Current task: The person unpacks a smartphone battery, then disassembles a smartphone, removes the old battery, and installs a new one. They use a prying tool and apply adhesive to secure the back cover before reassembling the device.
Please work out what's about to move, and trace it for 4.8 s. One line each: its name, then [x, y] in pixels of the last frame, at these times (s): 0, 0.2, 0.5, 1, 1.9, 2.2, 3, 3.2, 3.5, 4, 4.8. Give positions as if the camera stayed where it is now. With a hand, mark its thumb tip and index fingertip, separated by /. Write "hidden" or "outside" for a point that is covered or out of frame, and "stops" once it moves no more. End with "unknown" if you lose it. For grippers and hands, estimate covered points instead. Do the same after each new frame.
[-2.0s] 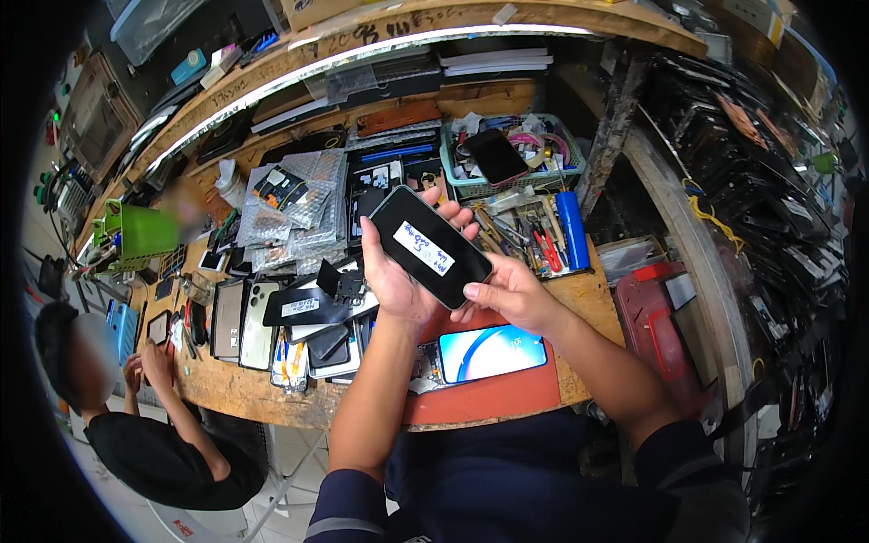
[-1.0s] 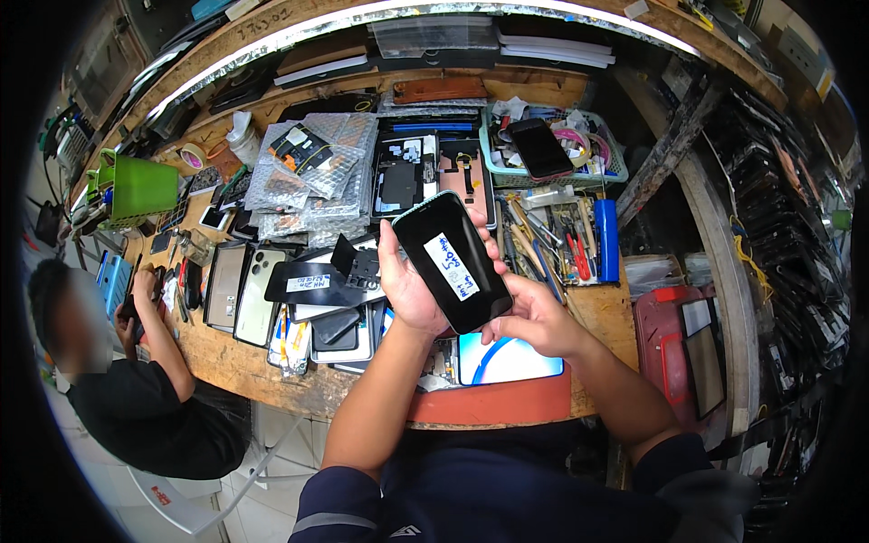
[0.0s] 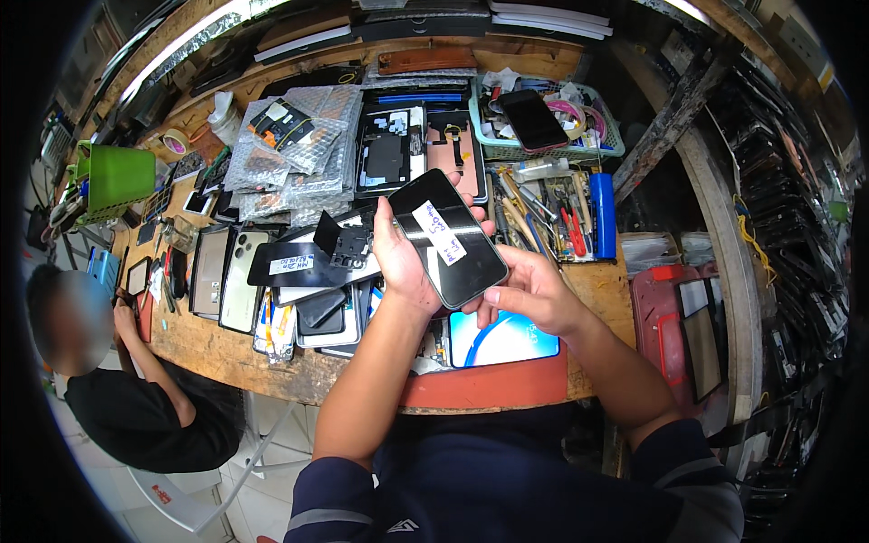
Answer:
black phone with white handwritten label: [447, 238] [443, 230] [484, 198] [513, 188] [528, 198] stops
copper-backed phone display panel: [504, 338] [504, 338] [504, 338] [504, 338] [504, 338] [504, 334] [492, 335] [492, 333] [493, 336] [494, 335] [486, 335]
left hand: [376, 197]/[455, 172] [369, 188]/[451, 161] [402, 184]/[414, 172] [449, 379]/[448, 300] [449, 377]/[439, 303] [437, 378]/[431, 297] [452, 379]/[446, 304] [449, 376]/[440, 309] [451, 373]/[441, 307] [453, 376]/[439, 307] [442, 373]/[425, 304]
right hand: [485, 295]/[467, 277] [484, 282]/[467, 270] [518, 223]/[501, 234] [528, 208]/[532, 202] [537, 348]/[538, 333] [549, 358]/[548, 348] [468, 414]/[467, 382] [445, 407]/[448, 364] [527, 383]/[532, 345] [470, 409]/[468, 362] [474, 411]/[482, 368]

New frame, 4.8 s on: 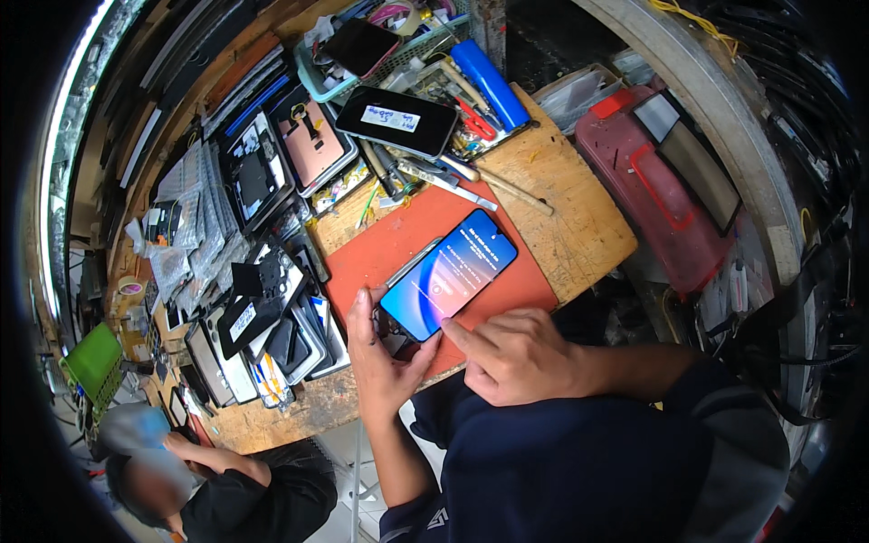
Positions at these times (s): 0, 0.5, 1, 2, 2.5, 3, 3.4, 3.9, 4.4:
copper-backed phone display panel: [448, 274] [448, 274] [447, 271] [438, 281] [432, 286] [448, 281] [452, 273] [455, 274] [442, 279]
left hand: [431, 334]/[356, 287] [435, 333]/[359, 286] [431, 336]/[357, 288] [424, 340]/[342, 294] [424, 344]/[330, 305] [432, 341]/[345, 300] [434, 336]/[354, 293] [442, 337]/[358, 291] [431, 343]/[335, 299]
right hand: [470, 362]/[449, 317] [472, 362]/[452, 318] [439, 367]/[412, 325] [527, 300]/[523, 248] [511, 312]/[505, 258] [507, 331]/[487, 276] [452, 381]/[423, 331] [460, 392]/[425, 344] [456, 395]/[432, 341]

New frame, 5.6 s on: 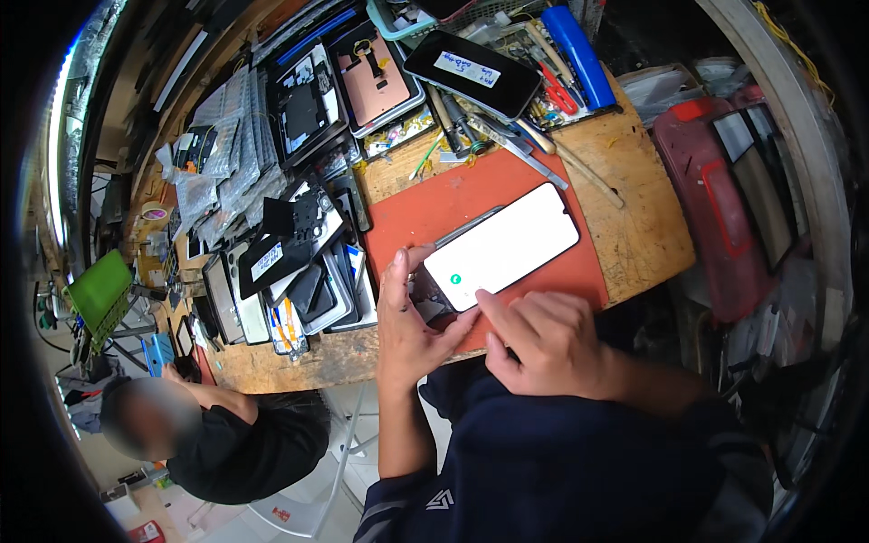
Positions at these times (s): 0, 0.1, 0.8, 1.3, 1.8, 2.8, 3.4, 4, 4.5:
copper-backed phone display panel: [501, 247] [499, 244] [499, 242] [509, 238] [502, 239] [496, 223] [481, 216] [477, 204] [537, 235]
left hand: [474, 307]/[395, 243] [468, 306]/[392, 243] [474, 305]/[397, 242] [420, 299]/[413, 299] [429, 290]/[422, 280] [411, 306]/[406, 305] [466, 222]/[445, 219] [467, 215]/[451, 210] [493, 237]/[458, 213]
right hand: [498, 336]/[480, 292] [500, 307]/[490, 248] [487, 323]/[476, 263] [546, 262]/[513, 186] [636, 207]/[632, 156] [517, 258]/[473, 204] [497, 257]/[468, 204] [504, 245]/[482, 203] [546, 197]/[488, 219]

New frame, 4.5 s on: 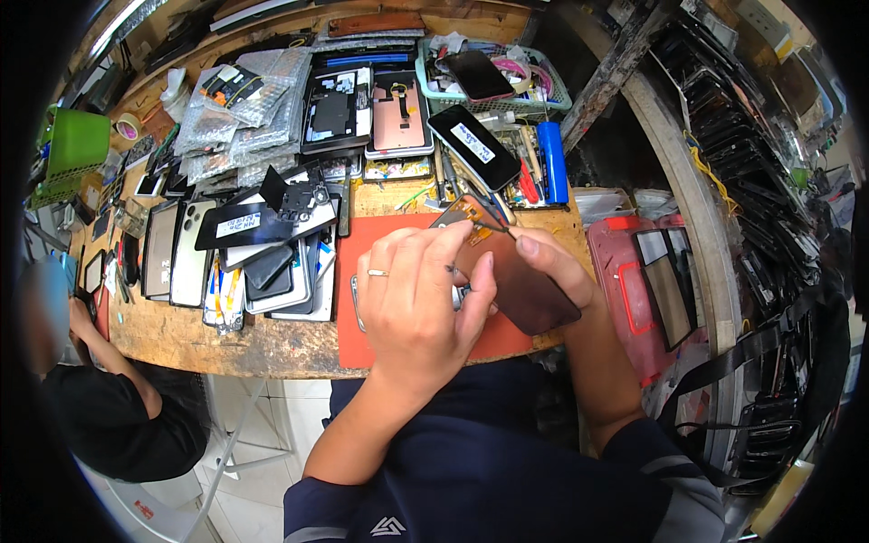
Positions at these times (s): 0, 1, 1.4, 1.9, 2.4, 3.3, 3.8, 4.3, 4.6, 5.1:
copper-backed phone display panel: [508, 266] [523, 279] [528, 283] [545, 267] [513, 219] [368, 117] stops
opened smartphone with exposed battery: [456, 291] [456, 291] [456, 291] [456, 291] [456, 291] [456, 291] [456, 291] [422, 250] [459, 198] [427, 194]
left hand: [474, 261]/[466, 230] [458, 279]/[459, 268] [446, 276]/[446, 265] [400, 268]/[389, 262] [191, 339]/[188, 335] [214, 329]/[215, 320] [202, 401]/[200, 393] [391, 353]/[388, 321] [426, 284]/[396, 238] [402, 276]/[347, 233]
right hand: [525, 238]/[465, 253] [555, 252]/[475, 272] [558, 257]/[472, 279] [593, 231]/[496, 239] [536, 183]/[474, 202] [360, 105]/[380, 102] [434, 256]/[419, 200] [456, 319]/[442, 257] [502, 247]/[441, 257] [482, 237]/[422, 265]

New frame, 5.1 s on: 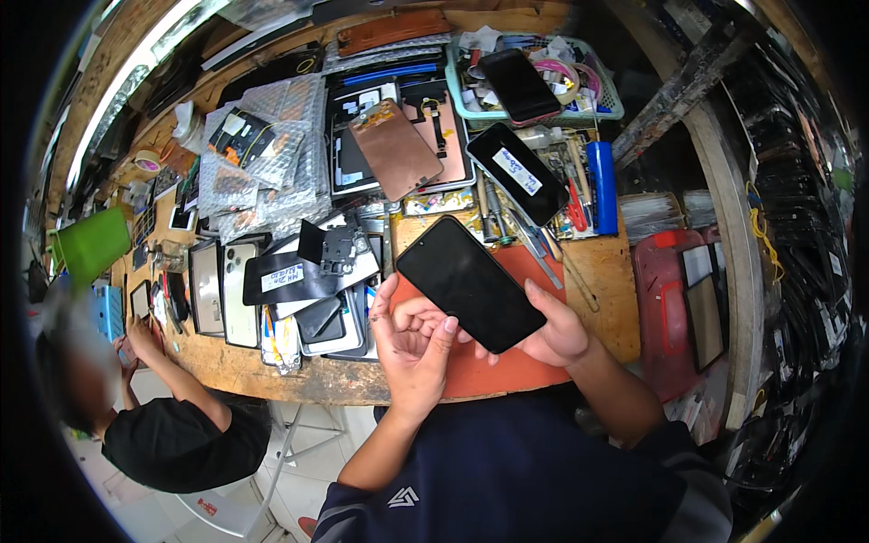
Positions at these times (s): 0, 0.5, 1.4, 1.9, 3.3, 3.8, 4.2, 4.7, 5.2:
opened smartphone with exposed battery: [470, 284] [468, 329] [472, 334] [475, 333] [470, 333] [471, 333] [467, 344] [467, 348] [482, 340]
left hand: [448, 320]/[392, 274] [438, 341]/[419, 302] [413, 352]/[409, 346] [419, 350]/[417, 345] [404, 333]/[404, 321] [414, 341]/[415, 332] [401, 338]/[397, 335] [261, 286]/[258, 284] [467, 357]/[479, 337]
right hand: [526, 280]/[467, 309] [494, 364]/[483, 301] [492, 371]/[486, 320] [495, 373]/[486, 316] [493, 369]/[486, 315] [494, 371]/[485, 319] [483, 383]/[482, 330] [497, 391]/[493, 333] [520, 363]/[526, 328]

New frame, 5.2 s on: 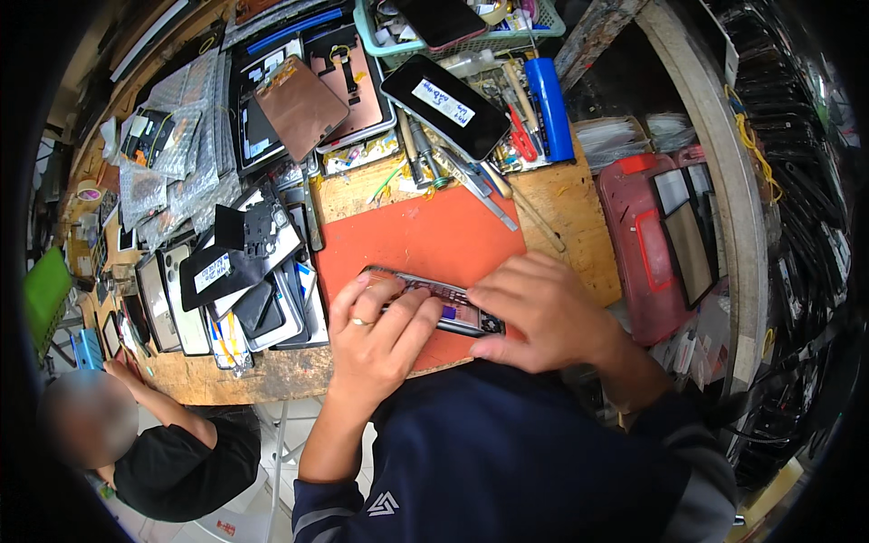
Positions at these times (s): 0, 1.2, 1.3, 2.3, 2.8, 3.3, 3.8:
opened smartphone with exposed battery: [434, 303] [411, 286] [412, 286] [406, 281] [407, 281] [405, 282] [408, 304]
thin flat metal prying tool: [486, 201] [495, 217] [497, 218] [490, 236] [486, 205] [498, 248] [483, 211]
left hand: [422, 324]/[429, 299] [434, 320]/[413, 244] [440, 326]/[410, 246] [443, 323]/[408, 241] [432, 315]/[408, 243] [440, 319]/[409, 243] [424, 323]/[412, 291]
right hand: [482, 323]/[482, 282] [454, 240]/[450, 235] [453, 243]/[450, 237] [442, 243]/[448, 243] [445, 240]/[443, 237] [445, 250]/[452, 247] [517, 226]/[521, 227]

